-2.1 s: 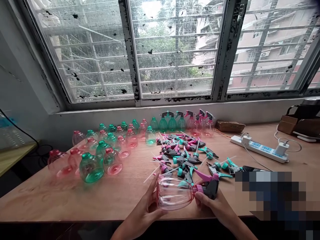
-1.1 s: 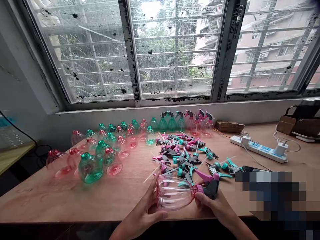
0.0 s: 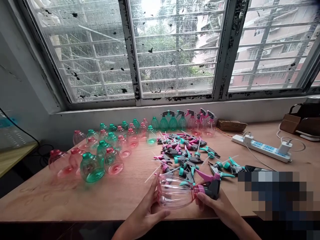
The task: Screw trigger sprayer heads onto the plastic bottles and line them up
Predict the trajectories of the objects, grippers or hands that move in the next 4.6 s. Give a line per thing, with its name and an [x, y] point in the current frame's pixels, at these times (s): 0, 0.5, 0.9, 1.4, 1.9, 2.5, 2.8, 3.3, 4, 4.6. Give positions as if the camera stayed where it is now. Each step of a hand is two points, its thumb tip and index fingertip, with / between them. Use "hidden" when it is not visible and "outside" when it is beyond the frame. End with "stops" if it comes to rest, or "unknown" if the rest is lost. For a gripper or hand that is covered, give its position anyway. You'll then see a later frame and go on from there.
left hand: [168, 212]/[160, 172] [169, 214]/[160, 172] [167, 212]/[161, 173] [167, 211]/[160, 172] [167, 213]/[162, 173] [167, 213]/[160, 172] [165, 212]/[162, 174] [166, 214]/[161, 175] [169, 219]/[163, 174] [166, 214]/[163, 176]
right hand: [196, 192]/[199, 201] [195, 192]/[197, 196] [196, 192]/[196, 195] [195, 192]/[198, 200] [196, 191]/[197, 197] [196, 189]/[195, 186] [195, 193]/[194, 191] [195, 192]/[194, 191] [197, 190]/[196, 187] [198, 190]/[196, 186]

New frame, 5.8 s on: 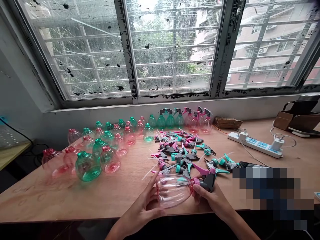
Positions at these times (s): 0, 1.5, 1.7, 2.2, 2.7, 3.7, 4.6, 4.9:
left hand: [163, 211]/[159, 173] [163, 212]/[159, 173] [163, 212]/[158, 173] [163, 211]/[158, 173] [163, 216]/[158, 173] [163, 213]/[158, 172] [165, 204]/[163, 168] [161, 212]/[159, 173]

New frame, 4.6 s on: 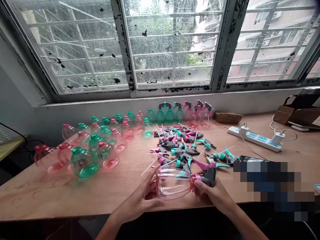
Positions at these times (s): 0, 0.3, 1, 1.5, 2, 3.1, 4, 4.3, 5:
pink translucent plastic bottle: [174, 184] [174, 188] [168, 198] [170, 199] [165, 201] [179, 115] [178, 116] [178, 117] [176, 119]
pink and grey trigger sprayer head: [207, 175] [208, 179] [203, 186] [207, 189] [210, 218] [182, 104] [178, 106] [177, 105] [175, 107]
left hand: [165, 201]/[163, 164] [162, 209]/[159, 169] [160, 210]/[158, 175] [163, 226]/[161, 176] [160, 234]/[157, 175] [148, 131]/[144, 125] [147, 132]/[143, 128] [146, 132]/[142, 128] unknown
right hand: [193, 181]/[193, 181] [195, 184]/[195, 182] [192, 188]/[190, 204] [197, 195]/[191, 198] [193, 216]/[189, 196] [180, 109]/[185, 111] [179, 112]/[184, 115] [181, 110]/[186, 110] [177, 120]/[182, 118]

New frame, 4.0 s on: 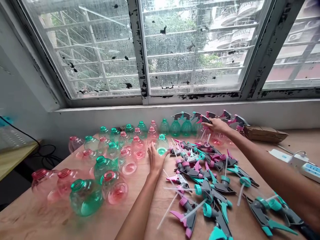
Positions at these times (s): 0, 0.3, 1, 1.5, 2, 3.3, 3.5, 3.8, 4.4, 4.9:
green translucent plastic bottle: [162, 146] [159, 145] [159, 145] [159, 145] [169, 223] [158, 218] [169, 235] [158, 226] [166, 231] outside
teal and grey trigger sprayer head: hidden hidden hidden hidden hidden [272, 228] outside outside outside outside
right hand: [202, 123]/[208, 127] [204, 122]/[210, 121] [197, 132]/[203, 129] [206, 136]/[209, 133] [205, 168]/[207, 167] [260, 234]/[245, 216] outside/[239, 231] outside/[254, 230] outside/[252, 238] outside

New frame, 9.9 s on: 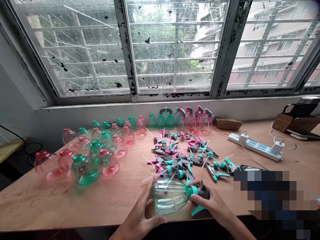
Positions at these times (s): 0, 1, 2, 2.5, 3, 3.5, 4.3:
left hand: [164, 219]/[155, 175] [163, 215]/[155, 176] [162, 210]/[155, 175] [163, 214]/[154, 175] [163, 217]/[154, 176] [163, 216]/[154, 175] [161, 213]/[152, 176]

